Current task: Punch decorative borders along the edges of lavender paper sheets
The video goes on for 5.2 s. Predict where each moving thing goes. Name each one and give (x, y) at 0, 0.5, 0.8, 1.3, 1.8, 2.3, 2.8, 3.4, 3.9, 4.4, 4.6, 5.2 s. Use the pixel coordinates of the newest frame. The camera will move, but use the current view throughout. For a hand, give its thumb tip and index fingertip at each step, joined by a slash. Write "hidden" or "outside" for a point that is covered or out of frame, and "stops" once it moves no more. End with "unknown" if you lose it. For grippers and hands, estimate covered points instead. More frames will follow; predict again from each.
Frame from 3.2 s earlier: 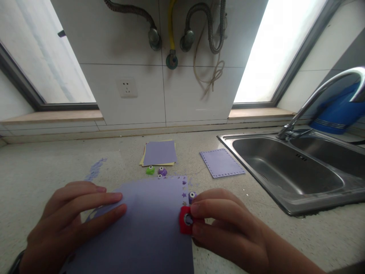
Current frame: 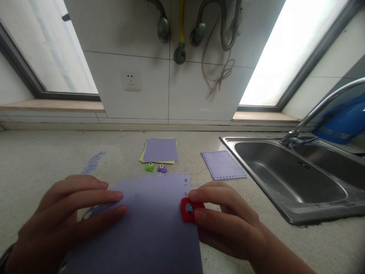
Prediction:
lavender paper sheet with punched border: hidden (135, 232) (134, 226) (138, 192) (143, 196) (143, 195) (143, 195) (142, 193) (142, 193) (141, 200) stops
red craft punch: (190, 210) (194, 186) (193, 171) (190, 181) hidden hidden hidden hidden hidden hidden hidden hidden
right hand: (199, 229)/(192, 218) (194, 199)/(195, 182) (191, 177)/(192, 167) (187, 184)/(183, 178) (181, 184)/(183, 189) (179, 183)/(183, 196) (177, 187)/(180, 194) (177, 192)/(178, 193) (175, 196)/(178, 192) (173, 196)/(179, 209) (172, 199)/(177, 209) (172, 201)/(180, 209)

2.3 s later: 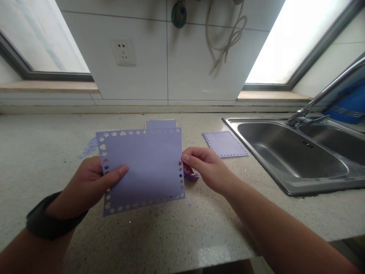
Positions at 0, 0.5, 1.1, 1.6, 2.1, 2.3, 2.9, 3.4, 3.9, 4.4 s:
right hand: (180, 156)/(184, 169) (178, 160)/(181, 167) (178, 164)/(180, 166) (176, 168)/(179, 165) (174, 168)/(180, 181) (173, 171)/(178, 181) (173, 173)/(181, 181) (173, 178)/(181, 181) stops

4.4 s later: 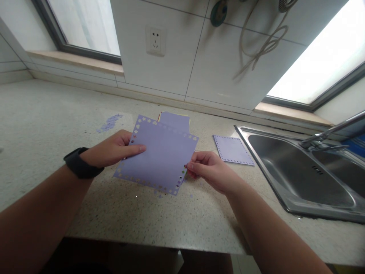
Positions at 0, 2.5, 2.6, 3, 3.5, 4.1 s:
lavender paper sheet with punched border: (159, 155) (161, 154) (160, 154) (165, 150) (158, 153) (158, 153)
left hand: (145, 150)/(135, 159) (143, 148)/(136, 150) unknown
right hand: (185, 166)/(191, 172) (187, 163)/(191, 172) (187, 165)/(191, 173) (184, 167)/(188, 171) (184, 166)/(182, 170) (182, 164)/(180, 168)

